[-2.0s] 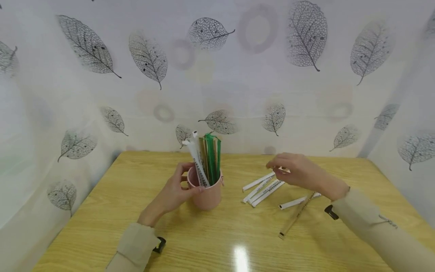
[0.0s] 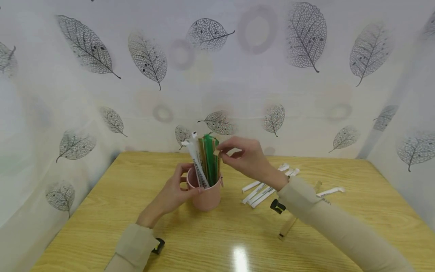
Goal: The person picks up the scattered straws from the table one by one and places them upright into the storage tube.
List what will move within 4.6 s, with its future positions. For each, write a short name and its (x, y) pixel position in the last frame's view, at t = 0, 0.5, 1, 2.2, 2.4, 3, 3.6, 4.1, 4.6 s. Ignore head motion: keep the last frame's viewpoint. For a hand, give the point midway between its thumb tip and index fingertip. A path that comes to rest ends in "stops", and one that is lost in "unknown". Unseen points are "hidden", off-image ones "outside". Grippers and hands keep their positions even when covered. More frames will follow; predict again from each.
brown paper-wrapped straw: (292, 220) (292, 220) (292, 220) (310, 202) (303, 194) (256, 166) (233, 143) (220, 147) (216, 163)
right hand: (219, 152) (225, 157) (270, 215) (287, 233) (278, 222) (248, 162) (234, 119) (222, 124) (214, 150)

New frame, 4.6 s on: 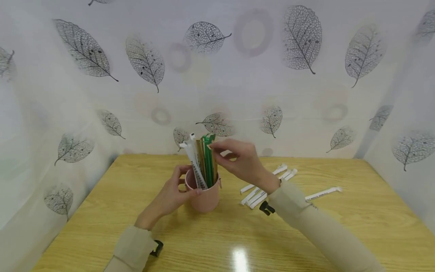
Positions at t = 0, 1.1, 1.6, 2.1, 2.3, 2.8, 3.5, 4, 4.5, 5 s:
white paper-wrapped straw: (257, 196) (257, 196) (281, 183) (286, 187) (287, 189) (297, 191) (256, 166) (232, 149) (217, 153) (214, 166)
white paper-wrapped straw: (261, 199) (261, 199) (286, 184) (291, 190) (292, 190) (276, 203) stops
right hand: (212, 152) (247, 198) (252, 206) (251, 210) (252, 210) (252, 206) (248, 149) (233, 126) (218, 130) (213, 154)

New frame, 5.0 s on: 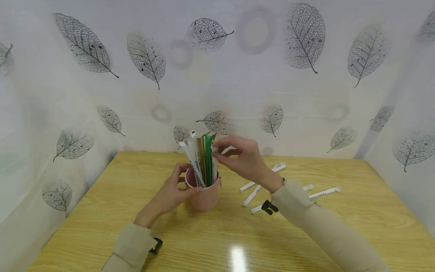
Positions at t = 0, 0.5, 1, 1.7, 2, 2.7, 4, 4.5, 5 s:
white paper-wrapped straw: (260, 208) (260, 208) (260, 208) (293, 192) (299, 191) (269, 178) (221, 147) (216, 160) (216, 167)
right hand: (214, 153) (217, 155) (246, 195) (257, 211) (255, 202) (247, 161) (224, 127) (215, 143) (215, 158)

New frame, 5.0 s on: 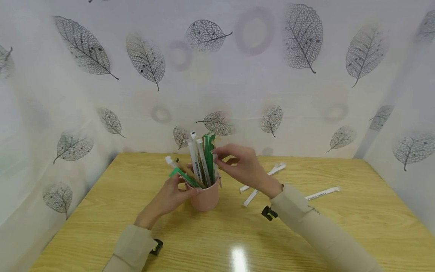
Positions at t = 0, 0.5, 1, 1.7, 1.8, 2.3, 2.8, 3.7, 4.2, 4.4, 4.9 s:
white paper-wrapped straw: (246, 187) (246, 187) (273, 172) (262, 176) (257, 175) (252, 163) (231, 149) (213, 163) (216, 167) stops
right hand: (215, 158) (227, 160) (243, 191) (242, 177) (243, 173) (240, 146) (233, 122) (212, 152) (215, 160) (217, 159) (239, 183)

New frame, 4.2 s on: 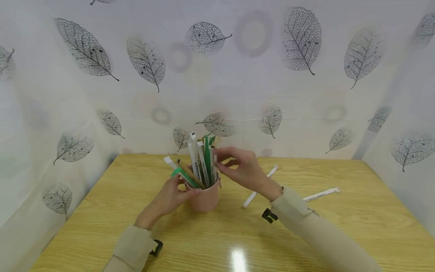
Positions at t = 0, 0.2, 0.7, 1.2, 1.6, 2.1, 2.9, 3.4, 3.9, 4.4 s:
white paper-wrapped straw: (254, 195) (254, 195) (254, 195) (268, 182) (271, 182) (260, 185) (237, 164) (220, 147) (223, 145) (223, 152)
right hand: (215, 161) (217, 160) (239, 183) (249, 205) (253, 204) (244, 177) (235, 134) (221, 133) (215, 150) (217, 156)

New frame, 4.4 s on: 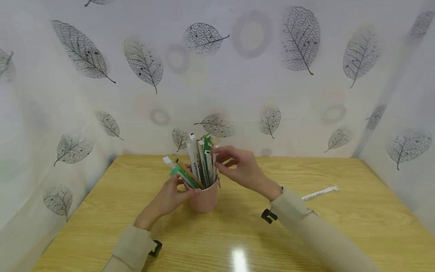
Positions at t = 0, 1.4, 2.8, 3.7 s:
white paper-wrapped straw: (308, 197) (308, 206) (227, 176) (212, 184)
right hand: (215, 159) (278, 208) (231, 132) (215, 161)

